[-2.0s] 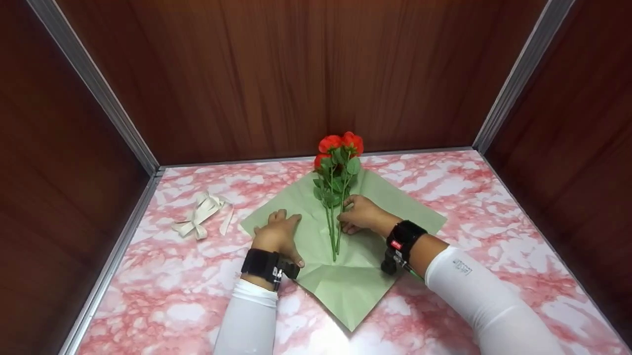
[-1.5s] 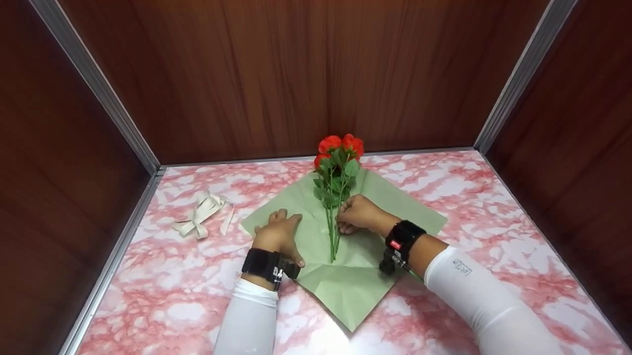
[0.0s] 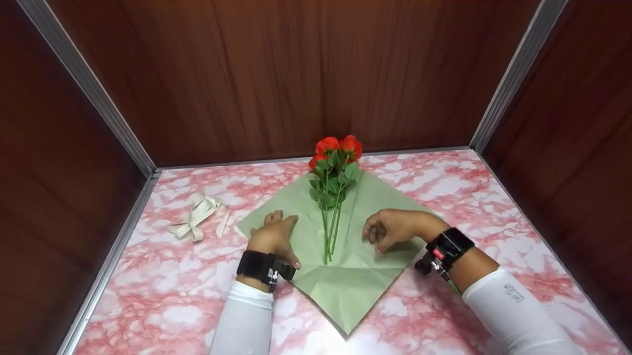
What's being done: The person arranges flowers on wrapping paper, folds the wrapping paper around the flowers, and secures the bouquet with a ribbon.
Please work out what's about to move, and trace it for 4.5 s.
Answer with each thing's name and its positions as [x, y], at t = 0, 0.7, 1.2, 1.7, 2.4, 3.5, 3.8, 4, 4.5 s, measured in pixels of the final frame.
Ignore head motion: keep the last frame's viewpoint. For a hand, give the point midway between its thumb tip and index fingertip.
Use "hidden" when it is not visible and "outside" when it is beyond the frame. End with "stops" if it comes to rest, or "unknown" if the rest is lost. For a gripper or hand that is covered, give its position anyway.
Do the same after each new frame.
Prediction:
green and tan wrapping paper: [345, 242] [345, 242] [345, 242] [345, 242] [344, 239] [343, 225] stops
right hand: [376, 244] [391, 264] [390, 262] [388, 261] [388, 264] [389, 246] [388, 245] [388, 244] [385, 251]

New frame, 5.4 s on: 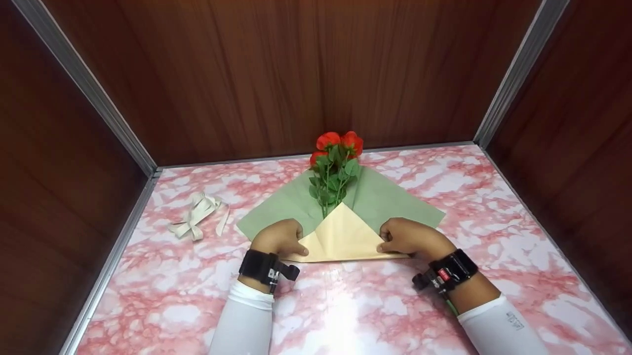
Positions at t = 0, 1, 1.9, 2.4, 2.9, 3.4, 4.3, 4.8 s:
left hand: [305, 247] [312, 250] [322, 242] stops
right hand: [390, 246] [380, 245] [361, 257] [359, 258] [359, 258] [362, 253] [369, 255] [390, 254]

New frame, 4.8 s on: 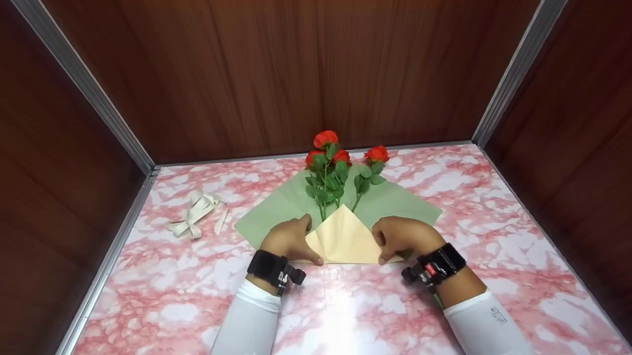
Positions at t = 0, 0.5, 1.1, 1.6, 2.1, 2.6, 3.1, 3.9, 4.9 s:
left hand: [321, 243] [308, 244] [273, 244] [343, 249] [334, 252] [313, 251] [288, 249] stops
right hand: [388, 253] [393, 252] [394, 251] [394, 251] [394, 251] [394, 251] [394, 251] [404, 245] [363, 196]

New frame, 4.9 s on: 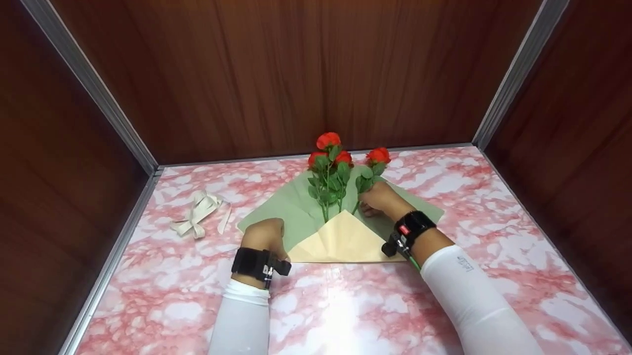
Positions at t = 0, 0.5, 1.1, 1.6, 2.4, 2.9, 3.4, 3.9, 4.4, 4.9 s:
red rose with leafy stem: [368, 180] [348, 178] stops
left hand: [287, 249] [287, 248] [292, 246] [278, 219] [266, 215] [259, 214] [258, 205] [266, 184] [275, 187] [273, 183]
right hand: [365, 197] [349, 200] [352, 198] [365, 219] [384, 240] [385, 240] [384, 240] [385, 240] [371, 237] [339, 255]

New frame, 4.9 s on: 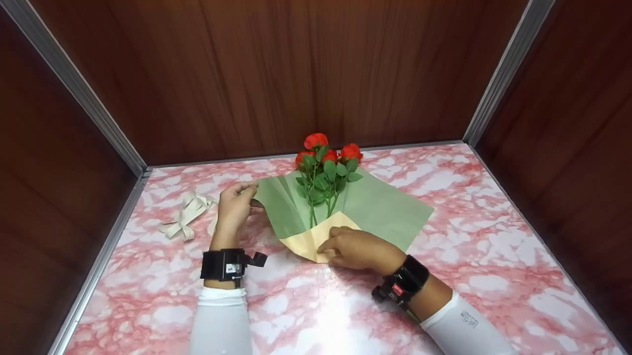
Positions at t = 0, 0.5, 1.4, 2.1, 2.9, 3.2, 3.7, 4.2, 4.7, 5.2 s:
green and tan wrapping paper: [338, 217] [341, 214] [340, 215] [340, 214] [341, 207] [341, 207] [342, 211] [344, 211] stops
left hand: [262, 183] [280, 178] [307, 247] [294, 236] [293, 235] [295, 234] [297, 234] [321, 226] [329, 223] [325, 233]
right hand: [329, 254] [329, 250] [322, 248] [324, 251] [317, 240] [317, 236] [326, 240] [324, 252] [332, 238] [338, 226]

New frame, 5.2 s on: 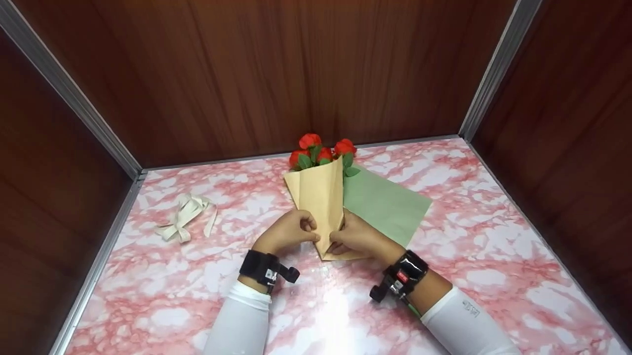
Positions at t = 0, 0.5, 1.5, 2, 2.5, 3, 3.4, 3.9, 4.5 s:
left hand: [321, 232] [322, 232] [320, 233] [321, 237] [321, 236] [321, 232] [322, 230] [323, 229] [314, 218]
right hand: [335, 224] [334, 221] [337, 230] [329, 234] [332, 235] [333, 233] [337, 224] [339, 232] [333, 244]

